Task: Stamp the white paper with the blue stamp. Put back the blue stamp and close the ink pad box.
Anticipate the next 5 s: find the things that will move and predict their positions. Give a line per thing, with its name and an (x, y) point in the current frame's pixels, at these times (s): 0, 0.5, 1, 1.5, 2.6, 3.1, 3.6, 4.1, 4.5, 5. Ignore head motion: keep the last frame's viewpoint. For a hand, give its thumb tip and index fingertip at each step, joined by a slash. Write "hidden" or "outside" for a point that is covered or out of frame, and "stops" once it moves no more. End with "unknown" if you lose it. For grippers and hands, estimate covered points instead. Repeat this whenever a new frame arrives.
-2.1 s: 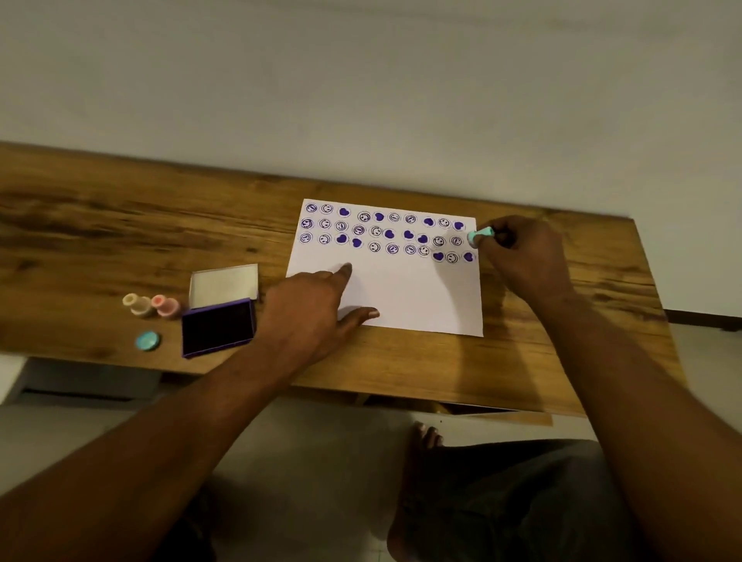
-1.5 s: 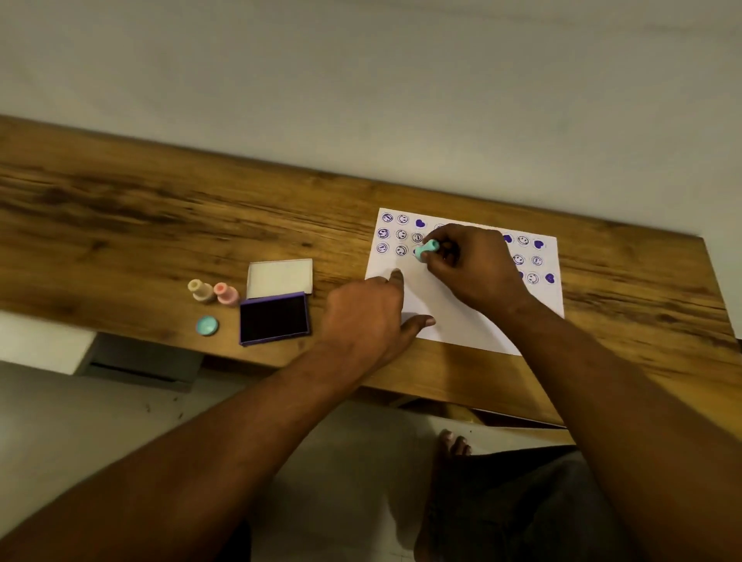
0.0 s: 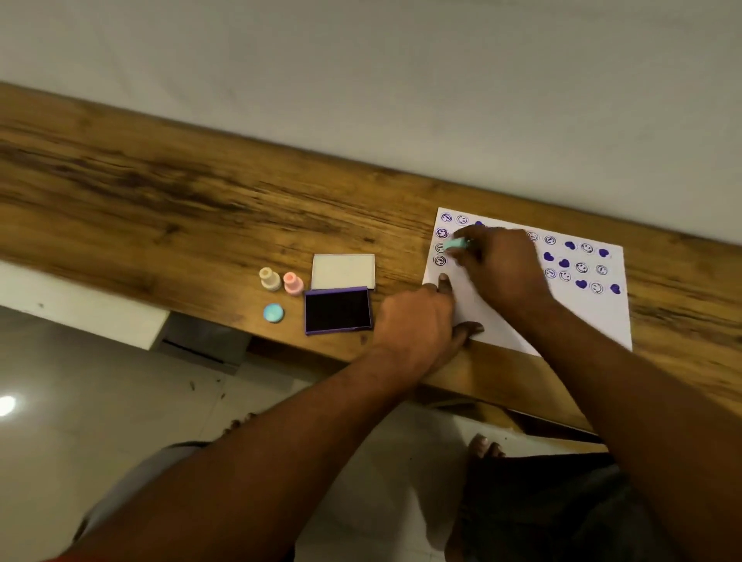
blue stamp: (454, 243) (515, 211) (503, 212) (417, 242) (264, 308) (261, 310) (273, 307) stops
round blue stamp cap: (274, 313) (274, 313) (274, 313) (274, 313) (258, 314) hidden hidden hidden hidden hidden
purple ink pad box with white lid: (340, 300) (340, 300) (340, 300) (340, 300) (340, 300) (340, 300) (340, 300) (335, 296) (335, 295) (324, 307)
left hand: (479, 320)/(441, 277) (480, 320)/(438, 266) (477, 322)/(437, 268) (412, 289)/(381, 259) (268, 318)/(260, 297) (266, 320)/(254, 313) (265, 319)/(257, 294) (318, 357)/(307, 336) (351, 401)/(329, 339) (347, 400)/(317, 325)
right hand: (450, 245)/(455, 235) (518, 209)/(513, 214) (505, 208)/(497, 216) (417, 239)/(415, 233) (264, 310)/(253, 291) (267, 305)/(256, 294) (259, 278)/(255, 248) (344, 279)/(352, 239) (346, 277)/(352, 246) (344, 290)/(341, 278)

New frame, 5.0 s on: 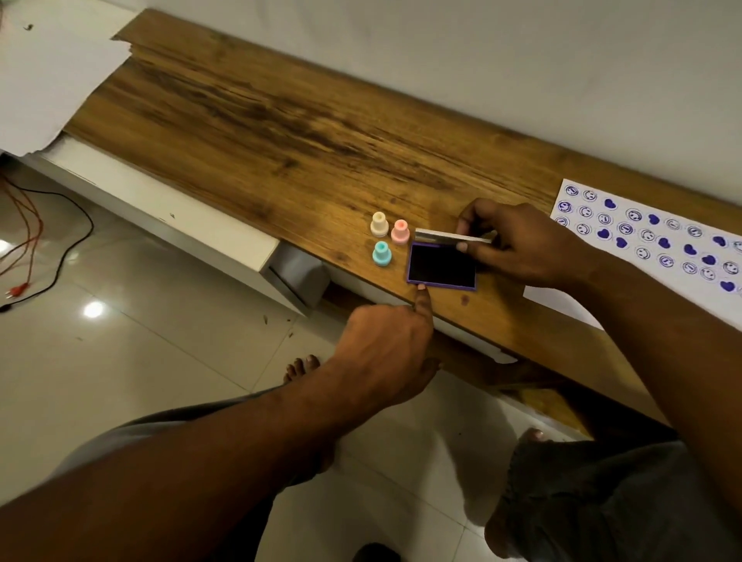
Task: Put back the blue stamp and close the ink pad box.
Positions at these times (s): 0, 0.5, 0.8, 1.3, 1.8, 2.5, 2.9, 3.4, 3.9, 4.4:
left hand: (444, 356)/(426, 277) (448, 344)/(432, 277) (450, 345)/(433, 272) (448, 344)/(431, 271) (451, 342)/(431, 283) (454, 330)/(434, 287) stops
right hand: (462, 247)/(459, 235) (456, 281)/(452, 248) (452, 283)/(448, 246) (450, 286)/(438, 247) (448, 283)/(438, 249) (442, 281)/(437, 237) (435, 282)/(436, 229) (435, 279)/(433, 232) (431, 278)/(434, 230) (428, 276)/(433, 226)

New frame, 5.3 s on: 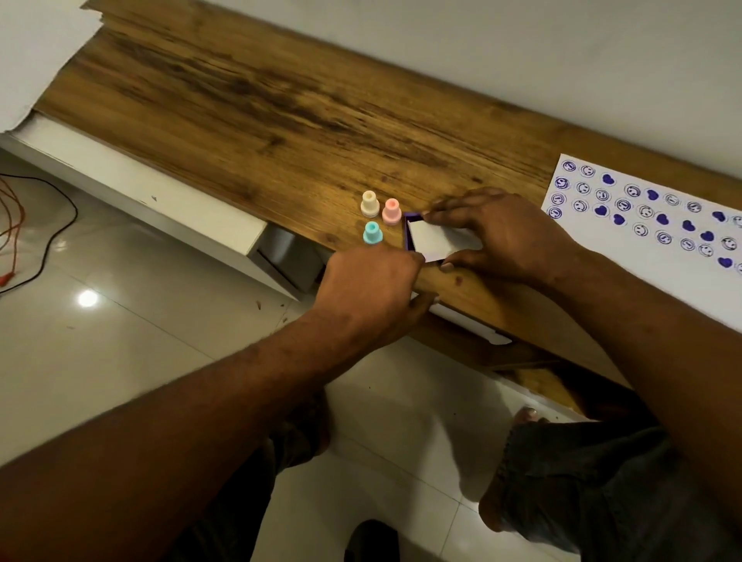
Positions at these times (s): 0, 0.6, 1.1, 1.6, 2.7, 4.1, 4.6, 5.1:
purple ink pad box with white lid: (441, 238) (446, 230) (467, 226) (466, 225) (465, 230) (473, 240) (473, 241) (483, 194)
left hand: (443, 285)/(421, 258) (435, 293)/(399, 256) (454, 314)/(440, 236) (448, 310)/(442, 237) (455, 299)/(442, 249) (477, 281)/(445, 236) (477, 281)/(446, 229) (458, 212)/(431, 163)
right hand: (434, 261)/(419, 206) (425, 245)/(494, 184) (440, 247)/(495, 180) (436, 245)/(495, 184) (435, 253)/(490, 199) (465, 283)/(465, 199) (469, 281)/(467, 197) (464, 238)/(485, 155)

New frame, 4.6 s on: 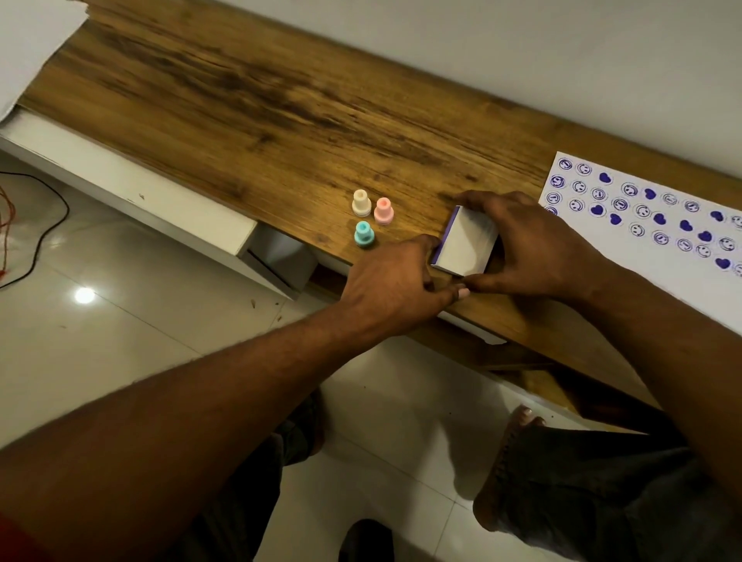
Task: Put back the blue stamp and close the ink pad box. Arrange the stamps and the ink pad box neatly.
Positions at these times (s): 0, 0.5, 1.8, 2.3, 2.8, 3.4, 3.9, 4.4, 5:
purple ink pad box with white lid: (465, 242) (476, 193) (475, 122) stops
pink stamp: (384, 210) (384, 210) (384, 210) (382, 205) (449, 113) (455, 106) stops
cream stamp: (362, 203) (362, 203) (362, 203) (362, 203) (362, 203) (362, 203) (362, 203) (365, 189) (442, 123)
left hand: (470, 282)/(439, 229) (450, 212)/(423, 161) (346, 158)/(323, 130) (345, 186)/(333, 170) (342, 191)/(331, 176) (345, 190)/(334, 174) (344, 186)/(332, 168) (342, 200)/(333, 179) (347, 198)/(338, 180)
right hand: (462, 283)/(461, 195) (458, 238)/(479, 152) (441, 143)/(459, 88) (380, 210)/(377, 193) (446, 111)/(457, 107) (446, 105)/(467, 74) (371, 191)/(353, 158) (366, 193)/(358, 177) (436, 125)/(452, 115)

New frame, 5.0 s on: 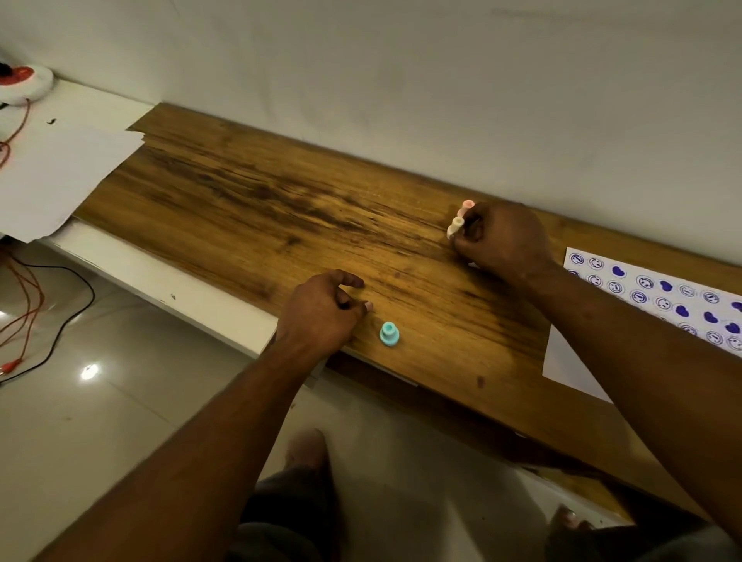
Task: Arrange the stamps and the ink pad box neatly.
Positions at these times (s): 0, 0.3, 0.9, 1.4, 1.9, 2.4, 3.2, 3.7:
blue stamp: (390, 334) (390, 334) (390, 332) (448, 245) stops
purple ink pad box with white lid: (495, 250) (495, 250) (495, 250) (495, 250) (495, 250) (505, 245) (512, 251) (512, 251)
white paper with purple stamp marks: (659, 336) (659, 336) (659, 336) (659, 336) (659, 336) (659, 336) (691, 355) (674, 339)
left hand: (371, 299)/(362, 281) (372, 298)/(364, 281) (373, 297)/(365, 281) (375, 297)/(366, 282) (375, 299)/(368, 281) (396, 296)/(388, 280) (594, 404)/(562, 328) (584, 392)/(551, 315)
right hand: (451, 230)/(464, 219) (454, 210)/(480, 206) (389, 338)/(383, 321) (438, 247)/(454, 226) (479, 218)/(503, 206) (478, 272)/(499, 212) outside outside

